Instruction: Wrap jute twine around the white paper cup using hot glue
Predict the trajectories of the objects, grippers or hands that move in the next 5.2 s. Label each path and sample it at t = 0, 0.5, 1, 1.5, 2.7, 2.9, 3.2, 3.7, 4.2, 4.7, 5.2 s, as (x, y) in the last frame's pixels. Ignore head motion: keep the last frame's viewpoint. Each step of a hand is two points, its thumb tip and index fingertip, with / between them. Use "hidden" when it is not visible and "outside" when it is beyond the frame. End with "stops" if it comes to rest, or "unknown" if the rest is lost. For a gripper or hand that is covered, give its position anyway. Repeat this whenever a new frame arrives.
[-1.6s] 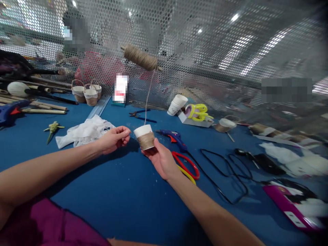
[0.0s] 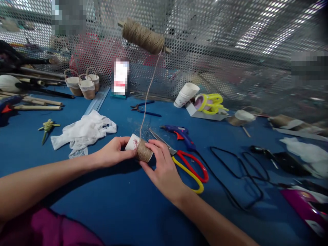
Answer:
blue hot glue gun: (180, 134) (180, 134) (180, 134) (180, 134) (181, 142) (181, 152) (180, 159) (174, 163) (173, 165) (173, 167) (176, 161)
left hand: (138, 153)/(142, 150) (138, 147)/(138, 150) (138, 145)/(138, 150) (136, 144)/(137, 149) (137, 142)/(136, 152) (139, 149)/(139, 152) (137, 161)/(140, 149) stops
right hand: (144, 159)/(145, 145) (143, 161)/(142, 146) (142, 161)/(141, 146) (141, 162)/(142, 146) (171, 151)/(171, 156) (170, 161)/(168, 164) (168, 167)/(175, 179) (165, 168)/(166, 172) (165, 172)/(164, 172) (165, 174)/(165, 174) (166, 168)/(168, 173)

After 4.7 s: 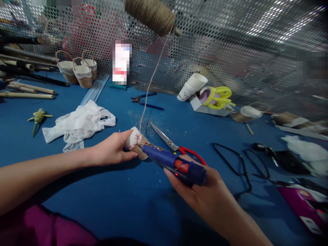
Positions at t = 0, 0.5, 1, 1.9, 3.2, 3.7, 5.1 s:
blue hot glue gun: (177, 164) (181, 158) (180, 158) (181, 152) (180, 154) (176, 160) (176, 160)
right hand: (167, 172)/(168, 172) (169, 165)/(171, 170) (170, 167)/(170, 172) (172, 161)/(186, 181) (169, 164)/(177, 180) (168, 167)/(169, 174) (166, 169)/(169, 175)

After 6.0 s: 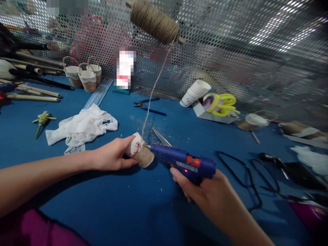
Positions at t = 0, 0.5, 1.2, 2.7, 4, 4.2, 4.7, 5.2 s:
twine-wrapped white paper cup: (140, 151) (140, 151) (140, 151) (140, 151) (145, 162) stops
blue hot glue gun: (184, 162) (181, 156) (181, 157) (192, 136) (192, 139) stops
jute twine strand: (154, 89) (154, 89) (154, 89) (154, 89) (168, 96) stops
left hand: (137, 163)/(142, 149) (136, 163)/(141, 150) (136, 163)/(141, 151) (136, 162)/(139, 151) (142, 175)/(144, 160) (141, 175)/(142, 161) (140, 175)/(142, 163) (141, 178)/(143, 165)
right hand: (172, 171)/(181, 187) (171, 164)/(180, 178) (170, 164)/(177, 177) (188, 133)/(202, 143) (153, 144)/(155, 141) (154, 144)/(155, 141) (152, 144)/(151, 142) (151, 143)/(151, 143)

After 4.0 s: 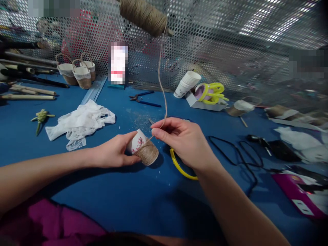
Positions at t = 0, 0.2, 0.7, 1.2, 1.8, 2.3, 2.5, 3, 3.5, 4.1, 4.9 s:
twine-wrapped white paper cup: (144, 148) (145, 148) (145, 149) (146, 149) (146, 149) (145, 149) (144, 149) (141, 132) (140, 135) stops
jute twine strand: (161, 85) (161, 84) (159, 84) (160, 84) (159, 84) (159, 83) (158, 83) (150, 83) stops
left hand: (142, 159)/(143, 147) (141, 160)/(142, 148) (140, 160)/(142, 150) (141, 161)/(142, 150) (141, 161)/(143, 150) (141, 161)/(143, 150) (141, 160)/(143, 149) (142, 142)/(140, 130) (137, 139)/(136, 132) (137, 139)/(135, 133) (137, 133)/(138, 132)
right hand: (150, 130)/(152, 127) (151, 130)/(152, 128) (149, 131)/(149, 129) (149, 130)/(148, 130) (146, 132)/(145, 131) (145, 132)/(144, 131) (144, 131)/(143, 131) (145, 134)/(143, 127) (142, 142)/(145, 127) (142, 143)/(145, 128) (144, 146)/(143, 130)

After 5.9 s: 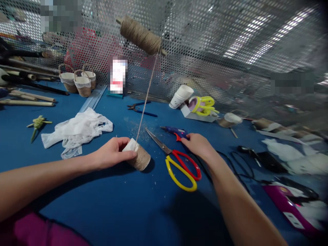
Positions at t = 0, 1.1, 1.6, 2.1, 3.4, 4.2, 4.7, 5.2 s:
blue hot glue gun: (178, 133) (182, 157) (181, 162) (179, 164) (181, 159) (178, 164) (178, 164) (180, 160)
left hand: (138, 155)/(136, 153) (134, 159)/(141, 155) (135, 154)/(142, 152) (134, 155)/(143, 153) (133, 157)/(141, 151) stops
right hand: (180, 137)/(182, 138) (169, 166)/(177, 175) (170, 173)/(173, 178) (168, 173)/(169, 177) (170, 168)/(179, 182) (167, 174)/(174, 183) (166, 174)/(168, 179) (169, 170)/(178, 182)

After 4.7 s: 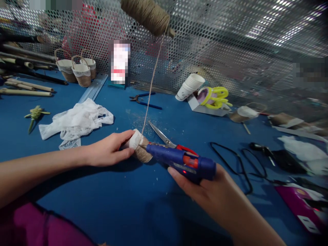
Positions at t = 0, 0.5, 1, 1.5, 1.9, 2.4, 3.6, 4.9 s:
blue hot glue gun: (182, 161) (185, 156) (182, 150) (183, 150) (186, 152) (186, 157) (183, 121) (184, 127)
jute twine strand: (152, 83) (152, 83) (152, 83) (152, 83) (152, 83) (152, 83) (152, 83) (163, 85)
right hand: (169, 171)/(171, 176) (172, 167)/(182, 180) (175, 156)/(176, 164) (174, 159)/(187, 176) (175, 161)/(183, 174) (175, 169)/(182, 180) (180, 124)/(182, 122) (149, 132)/(151, 136)

